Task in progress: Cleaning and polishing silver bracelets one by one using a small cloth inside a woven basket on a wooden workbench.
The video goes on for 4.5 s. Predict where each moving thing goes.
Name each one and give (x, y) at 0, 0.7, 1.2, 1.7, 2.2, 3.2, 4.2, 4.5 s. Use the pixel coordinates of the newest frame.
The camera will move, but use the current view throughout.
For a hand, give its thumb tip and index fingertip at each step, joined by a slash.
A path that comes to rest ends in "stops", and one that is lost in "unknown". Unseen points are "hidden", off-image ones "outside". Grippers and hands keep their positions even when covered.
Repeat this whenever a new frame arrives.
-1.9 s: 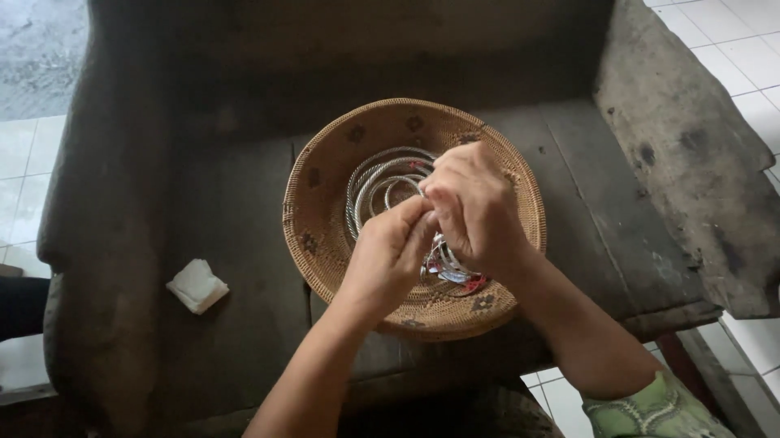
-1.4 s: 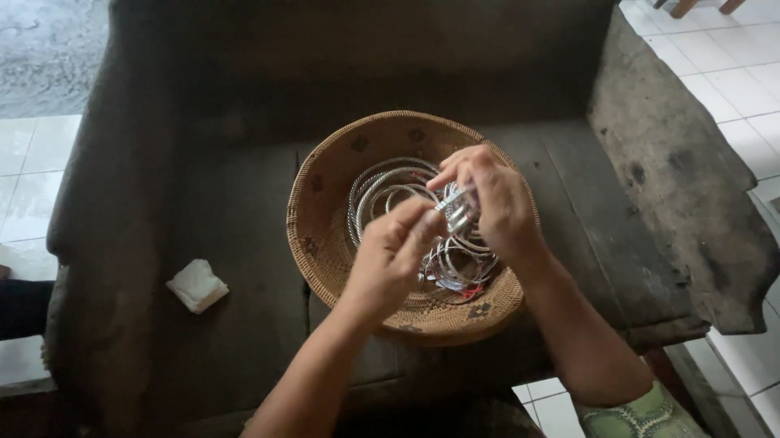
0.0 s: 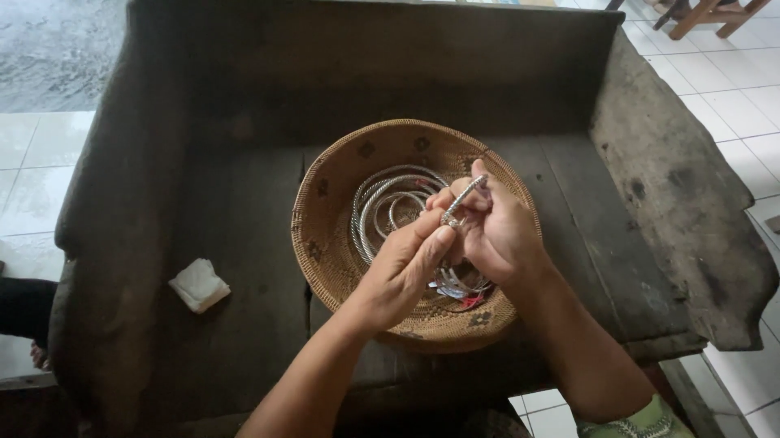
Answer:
bunch of silver bracelets with tag: (462, 204) (463, 212) (462, 212) (460, 215) (457, 216) (447, 223) (454, 218) (448, 204)
small maroon polishing cloth: (480, 186) (485, 196) (477, 195) (478, 197) (475, 202) hidden hidden (476, 191)
left hand: (444, 232)/(469, 243) (446, 230)/(457, 255) (444, 232)/(448, 252) (451, 234)/(454, 245) (450, 237)/(449, 248) (456, 238)/(449, 250) (451, 233)/(454, 253) (424, 217)/(443, 250)
right hand: (484, 164)/(486, 207) (503, 165)/(482, 218) (488, 165)/(479, 214) (491, 178)/(469, 212) (478, 190)/(474, 219) (452, 216)/(455, 231) (445, 227)/(465, 219) (489, 161)/(475, 211)

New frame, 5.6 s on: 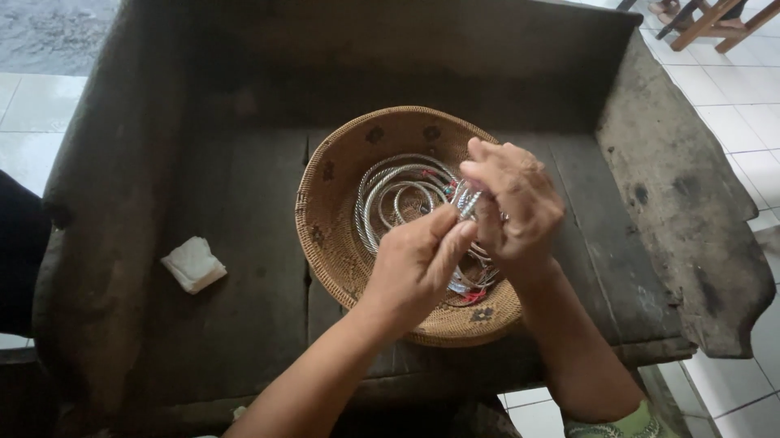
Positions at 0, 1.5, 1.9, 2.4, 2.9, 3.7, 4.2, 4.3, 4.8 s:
bunch of silver bracelets with tag: (466, 203) (467, 212) (503, 216) (502, 219) (513, 192) (506, 207) (473, 183) (436, 164) (409, 163)
small maroon polishing cloth: hidden hidden (471, 183) (470, 182) (479, 171) (474, 177) (444, 187) (439, 201) (500, 152)
left hand: (470, 224)/(462, 250) (468, 229)/(462, 259) (490, 264)/(478, 265) (489, 268)/(473, 271) (489, 246)/(497, 215) (492, 255)/(494, 250) (465, 214)/(474, 237) (424, 191)/(440, 229) (377, 172)/(403, 192)
right hand: (469, 200)/(462, 165) (468, 189)/(466, 170) (470, 178)/(446, 174) (459, 184)/(450, 176) (476, 164)/(462, 166) (470, 175)/(463, 172) (450, 200)/(442, 204) (440, 202)/(428, 216) (488, 164)/(499, 150)

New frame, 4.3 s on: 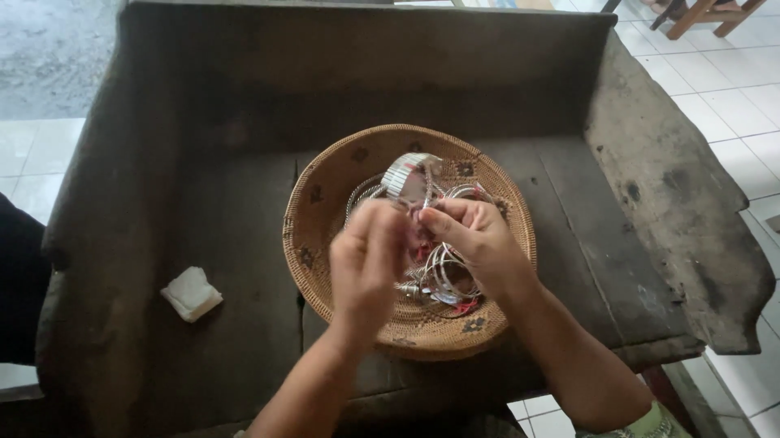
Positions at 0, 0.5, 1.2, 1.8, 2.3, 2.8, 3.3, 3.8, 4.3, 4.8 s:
bunch of silver bracelets with tag: (409, 183) (385, 182) (434, 213) (422, 223) (427, 226) (414, 222) (432, 231) (444, 242) (437, 238) (432, 243)
small maroon polishing cloth: (418, 217) (478, 164) (449, 194) (478, 186) (462, 202) (440, 216) (443, 218) (422, 225) (425, 230) (427, 231)
left hand: (395, 210)/(416, 245) (355, 193)/(382, 211) (447, 234)/(407, 176) (430, 253)/(422, 174) (442, 266)/(431, 180) (435, 252)/(422, 180) (458, 268)/(444, 205) (474, 287)/(440, 196) (461, 296)/(436, 203) (449, 270)/(448, 233)
right hand: (418, 218)/(410, 232) (466, 176)/(477, 161) (433, 193)/(450, 190) (485, 192)/(490, 181) (460, 213)/(465, 203) (442, 223)/(445, 206) (433, 219)/(442, 225) (435, 228)/(433, 222) (432, 225)/(443, 219) (442, 227)/(454, 230)

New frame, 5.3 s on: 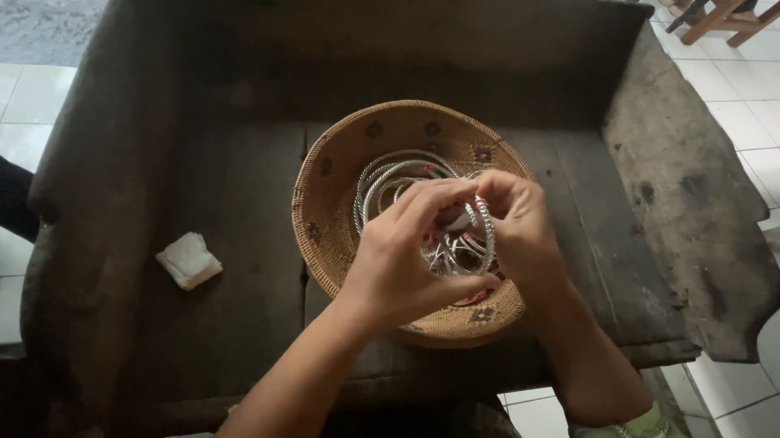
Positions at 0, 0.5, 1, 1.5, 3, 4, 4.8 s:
bunch of silver bracelets with tag: (477, 234) (457, 218) (476, 231) (462, 223) (469, 226) (474, 232) (470, 233)
left hand: (496, 282)/(473, 187) (480, 250)/(465, 205) (497, 274)/(467, 186) (490, 267)/(458, 200) (494, 268)/(466, 209) (497, 282)/(464, 192) (491, 275)/(463, 182)
right hand: (450, 218)/(457, 206) (461, 201)/(477, 206) (444, 210)/(466, 211) (443, 217)/(459, 208) (464, 213)/(474, 213) (452, 220)/(462, 215) (429, 226)/(449, 222)

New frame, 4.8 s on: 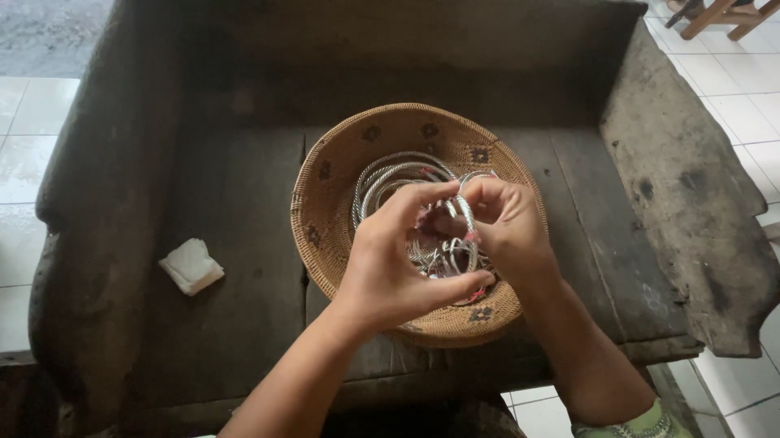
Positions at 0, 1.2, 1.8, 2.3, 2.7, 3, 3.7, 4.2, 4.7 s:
bunch of silver bracelets with tag: (464, 232) (473, 231) (454, 218) (468, 221) (432, 206) (437, 198) (456, 216) (463, 221) (445, 210)
small maroon polishing cloth: (439, 220) (447, 217) (439, 207) (444, 211) (503, 163) (452, 205) (438, 209) (441, 207) (434, 204)
left hand: (487, 273)/(456, 182) (485, 272)/(468, 190) (474, 258)/(457, 200) (482, 261)/(462, 180) (437, 209)/(447, 182) (458, 224)/(447, 177) (480, 260)/(447, 186) (487, 265)/(453, 181) (471, 246)/(449, 176)
right hand: (426, 227)/(446, 222) (460, 205)/(469, 207) (456, 207)/(465, 207) (454, 205)/(456, 207) (516, 160)/(529, 161) (445, 208)/(452, 205) (445, 201)/(453, 210) (451, 205)/(457, 205) (455, 197)/(461, 198)

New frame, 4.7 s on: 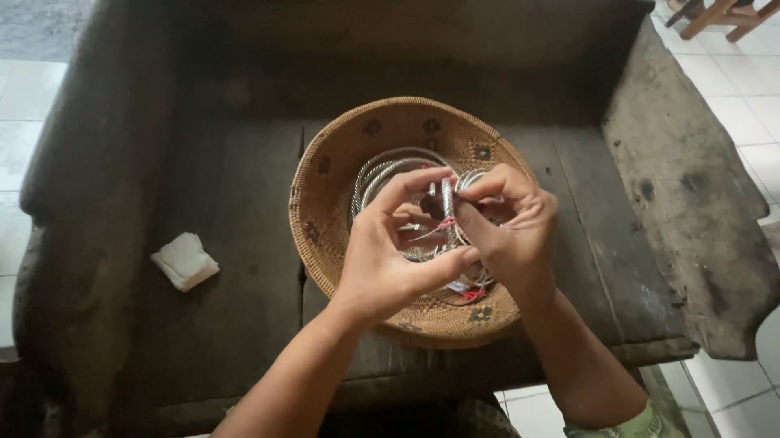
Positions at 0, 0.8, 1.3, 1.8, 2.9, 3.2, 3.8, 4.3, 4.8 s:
bunch of silver bracelets with tag: (447, 214) (468, 226) (438, 204) (457, 218) (448, 218) (442, 214) (446, 214) (453, 217) (453, 216)
small maroon polishing cloth: (435, 206) (447, 211) (512, 157) (444, 205) (460, 203) (455, 202) (465, 196) (462, 207) (460, 200)
left hand: (474, 252)/(452, 178) (497, 275)/(475, 181) (470, 257)/(439, 161) (495, 267)/(460, 176) (482, 267)/(455, 177) (471, 262)/(450, 177) (476, 262)/(451, 176) (485, 267)/(458, 172) (488, 267)/(459, 173)
right hand: (457, 199)/(463, 200) (463, 209)/(456, 204) (529, 163)/(529, 157) (456, 194)/(467, 193) (456, 202)/(469, 194) (458, 208)/(470, 198) (468, 200)/(481, 192) (460, 211)/(461, 201) (461, 202)/(478, 204)

